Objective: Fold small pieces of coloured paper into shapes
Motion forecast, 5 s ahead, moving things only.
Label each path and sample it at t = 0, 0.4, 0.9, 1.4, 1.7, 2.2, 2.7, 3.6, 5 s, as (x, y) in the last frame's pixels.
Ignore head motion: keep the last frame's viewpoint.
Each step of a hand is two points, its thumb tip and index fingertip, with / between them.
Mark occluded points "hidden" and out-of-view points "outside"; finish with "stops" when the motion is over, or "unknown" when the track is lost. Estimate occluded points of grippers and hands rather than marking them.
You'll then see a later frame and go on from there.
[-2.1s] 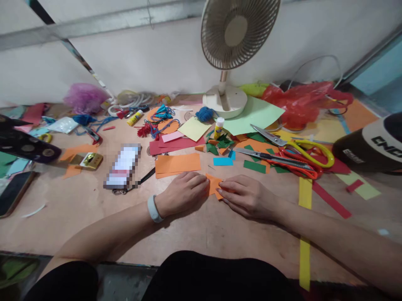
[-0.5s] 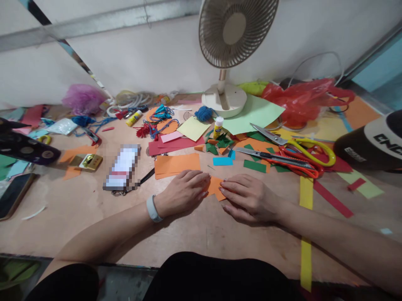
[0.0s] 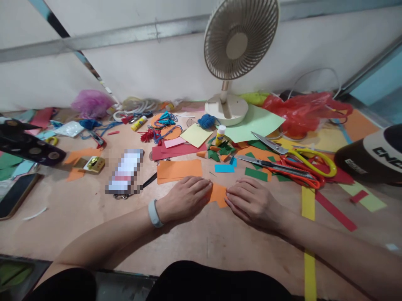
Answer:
left hand: (208, 199)/(214, 187) (209, 200)/(217, 189) (209, 201)/(217, 187) (208, 201)/(217, 189) (207, 200)/(217, 189) (207, 201)/(216, 189) (208, 199)/(217, 184) (207, 198)/(215, 186) (210, 202)/(218, 198)
right hand: (230, 199)/(226, 199) (229, 199)/(220, 193) (224, 203)/(219, 188) (222, 211)/(218, 186) (221, 212)/(218, 187) (226, 212)/(222, 186) (232, 213)/(228, 189) (227, 220)/(223, 188) (225, 192)/(232, 197)

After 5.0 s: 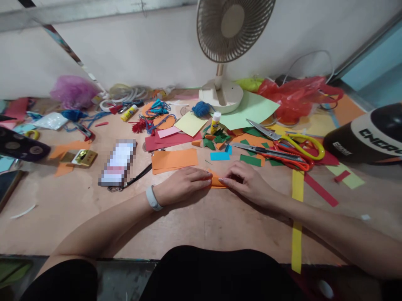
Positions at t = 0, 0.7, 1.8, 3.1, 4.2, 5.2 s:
left hand: (207, 189)/(214, 184) (205, 192)/(214, 184) (204, 194)/(215, 188) (205, 195)/(215, 188) (206, 195)/(216, 190) (208, 191)/(205, 191)
right hand: (221, 179)/(227, 183) (219, 180)/(227, 183) (219, 181)/(227, 183) (211, 188)/(230, 195) (229, 189)/(244, 195) (224, 186)/(244, 189)

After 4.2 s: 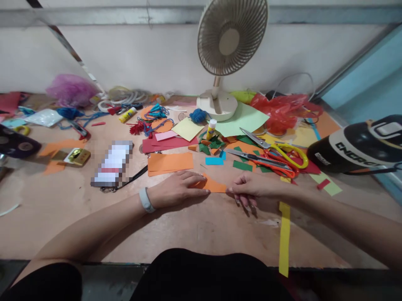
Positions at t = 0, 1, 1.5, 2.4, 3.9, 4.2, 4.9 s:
small folded orange paper: (213, 185) (215, 187) (217, 187) (212, 189) (206, 189) (205, 177) (207, 169)
orange and black utility knife: (261, 161) (261, 161) (261, 161) (261, 161) hidden (252, 178) (247, 170)
left hand: (200, 198)/(209, 193) (202, 194)/(199, 194) (223, 196)/(202, 198) (207, 190)/(208, 183) (199, 192)/(207, 178) (189, 178)/(203, 167) (203, 204)/(208, 171)
right hand: (222, 192)/(236, 199) (217, 189)/(237, 193) (217, 188)/(236, 193) (212, 177)/(218, 182) unknown

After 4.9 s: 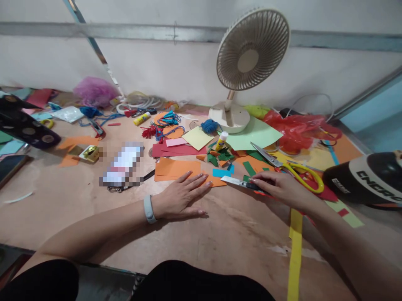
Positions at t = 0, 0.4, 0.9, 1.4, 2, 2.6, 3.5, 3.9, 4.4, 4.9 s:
orange and black utility knife: (256, 187) (260, 188) (254, 192) (248, 195) (247, 198) (246, 199) (244, 202) stops
left hand: (206, 217)/(214, 183) (202, 217)/(212, 186) (197, 214)/(213, 186) (198, 219)/(214, 184) stops
right hand: (252, 180)/(251, 184) (250, 180)/(258, 191) (245, 187)/(247, 191) (240, 205)/(231, 189) (243, 203)/(230, 189) (241, 204)/(230, 191) (241, 203)/(231, 193) (237, 202)/(227, 193) stops

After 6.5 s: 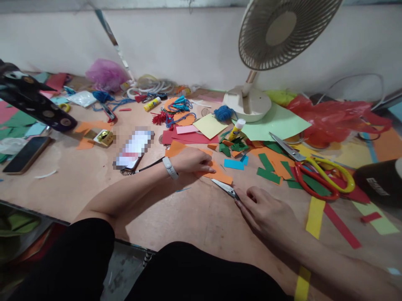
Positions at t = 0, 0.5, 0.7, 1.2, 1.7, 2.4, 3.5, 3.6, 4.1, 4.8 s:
small folded orange paper: (219, 175) (219, 175) (219, 174) (219, 175) (221, 175) (221, 175) (234, 191) (232, 193) (219, 191) (218, 193)
orange and black utility knife: (245, 205) (243, 201) (242, 201) (260, 182) (271, 179) stops
left hand: (215, 171)/(203, 169) (215, 171)/(202, 169) (215, 171)/(202, 169) (217, 171)/(202, 170) (219, 167)/(209, 169) (218, 182)/(223, 165) (218, 190)/(226, 188) (216, 193)/(225, 190) (207, 191)/(216, 186) (218, 186)/(218, 169)
right hand: (241, 201)/(236, 187) (237, 198)/(234, 185) (236, 197)/(232, 185) (257, 182)/(256, 168) (237, 185)/(233, 182) (242, 187)/(240, 187) (255, 175)/(247, 189) (244, 183)/(240, 191) (232, 187)/(232, 191) (232, 189)/(230, 191)

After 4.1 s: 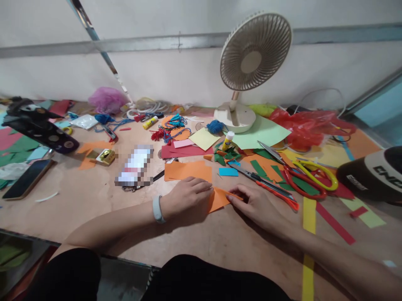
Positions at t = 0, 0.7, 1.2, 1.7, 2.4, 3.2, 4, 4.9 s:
small folded orange paper: (218, 199) (216, 201) (213, 215) (215, 210) (218, 201) stops
left hand: (207, 200)/(215, 194) (216, 194)/(214, 178) (217, 203)/(216, 207) (209, 198)/(207, 203) (215, 209)/(215, 195) (213, 207)/(208, 200) (212, 206)/(214, 195) (212, 205)/(214, 196)
right hand: (229, 194)/(229, 198) (229, 196)/(228, 198) (225, 203)/(222, 206) (229, 199)/(228, 206) (233, 198)/(228, 200) (233, 205)/(227, 202) (234, 215)/(223, 213) (227, 214)/(225, 218)

